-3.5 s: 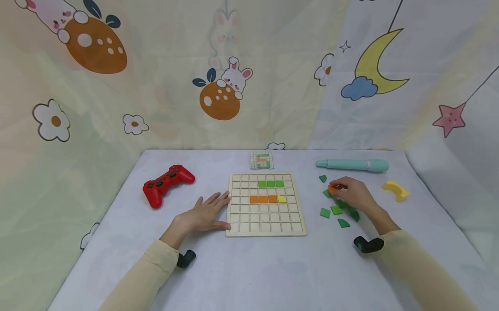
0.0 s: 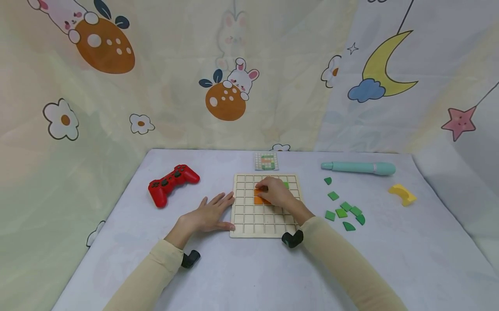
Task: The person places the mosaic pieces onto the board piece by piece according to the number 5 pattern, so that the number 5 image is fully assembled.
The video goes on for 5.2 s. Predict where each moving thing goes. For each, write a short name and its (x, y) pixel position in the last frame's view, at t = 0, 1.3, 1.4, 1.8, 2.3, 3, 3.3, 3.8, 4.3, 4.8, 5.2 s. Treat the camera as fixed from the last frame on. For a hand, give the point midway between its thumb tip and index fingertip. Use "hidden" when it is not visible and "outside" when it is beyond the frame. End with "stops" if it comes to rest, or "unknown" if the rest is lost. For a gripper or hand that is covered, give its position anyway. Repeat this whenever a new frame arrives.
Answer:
dark green quarter-circle tile: (327, 181) (327, 181) (328, 180) (332, 182) (332, 183) (333, 184) (334, 185) (312, 177) (281, 177) (282, 182) (280, 181)
right hand: (258, 192) (331, 180) (330, 181) (330, 185) (330, 185) (329, 189) (331, 188) (308, 180) (278, 180) stops

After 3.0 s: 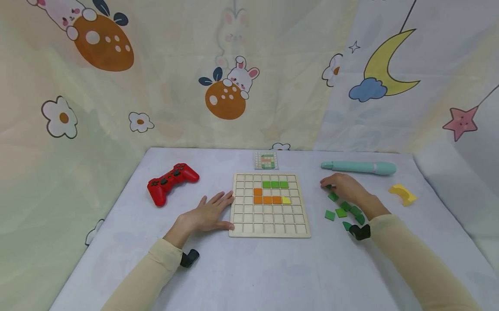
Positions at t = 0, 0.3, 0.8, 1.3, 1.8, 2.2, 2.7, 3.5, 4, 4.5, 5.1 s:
dark green quarter-circle tile: (334, 184) (334, 185) (312, 177) (281, 176) (282, 181) (280, 180) (262, 184) (257, 184) stops
right hand: (329, 189) (332, 188) (308, 180) (278, 179) (282, 183) (281, 182) (263, 185) (258, 186) (260, 186) (267, 184) (333, 187)

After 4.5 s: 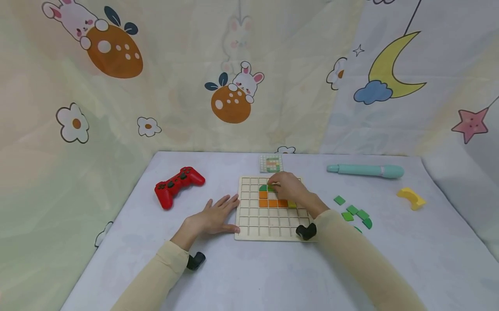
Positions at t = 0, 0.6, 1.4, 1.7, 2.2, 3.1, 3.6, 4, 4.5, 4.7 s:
green square tile: (339, 200) (339, 200) (340, 199) (338, 199) (327, 201) (293, 212) stops
right hand: (272, 187) (338, 189) (342, 200) (340, 199) (329, 201) (294, 214) (294, 215) (296, 214) (321, 205) (336, 204)

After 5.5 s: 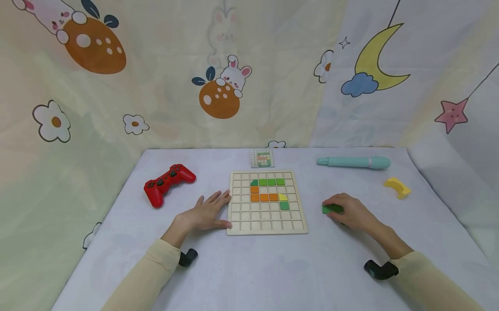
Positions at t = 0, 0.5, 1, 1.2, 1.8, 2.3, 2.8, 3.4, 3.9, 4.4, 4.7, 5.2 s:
green square tile: (327, 210) (321, 208) (297, 211) (290, 212) (285, 214) stops
green square tile: (341, 201) (341, 201) (341, 201) (341, 201) (341, 201) (341, 201) (341, 201) (341, 201) (341, 201) (340, 198) (328, 198) (287, 214)
right hand: (329, 211) (324, 209) (298, 213) (291, 216) (286, 217) (287, 218) (312, 208) (346, 202) (345, 202) (343, 200) (332, 199) (290, 217)

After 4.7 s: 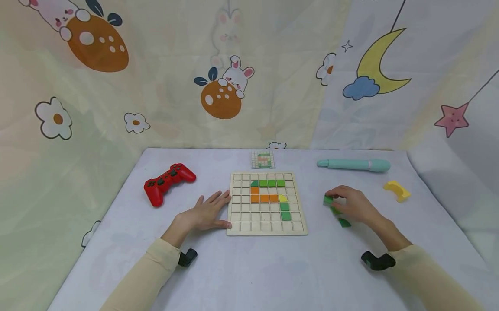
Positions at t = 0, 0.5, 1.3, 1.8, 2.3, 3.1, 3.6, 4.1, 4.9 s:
green square tile: (328, 200) (287, 215) (278, 226) stops
green square tile: (351, 207) (351, 207) (351, 207) (351, 207) (351, 207) (351, 207) (335, 203) (298, 206) (267, 225)
right hand: (332, 201) (290, 218) (280, 228) (283, 225) (331, 199) (352, 205) (336, 201) (298, 206) (266, 227)

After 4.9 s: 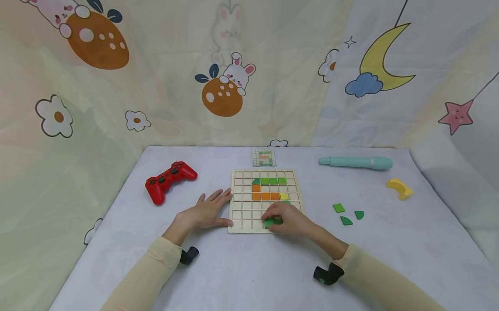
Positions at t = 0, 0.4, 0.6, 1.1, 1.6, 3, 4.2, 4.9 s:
light green square tile: (338, 207) (338, 207) (338, 207) (338, 207) hidden (328, 205) (257, 213) (257, 214)
right hand: (267, 226) (266, 228) (266, 227) (271, 224) (313, 209) (329, 205) (257, 215) (257, 216)

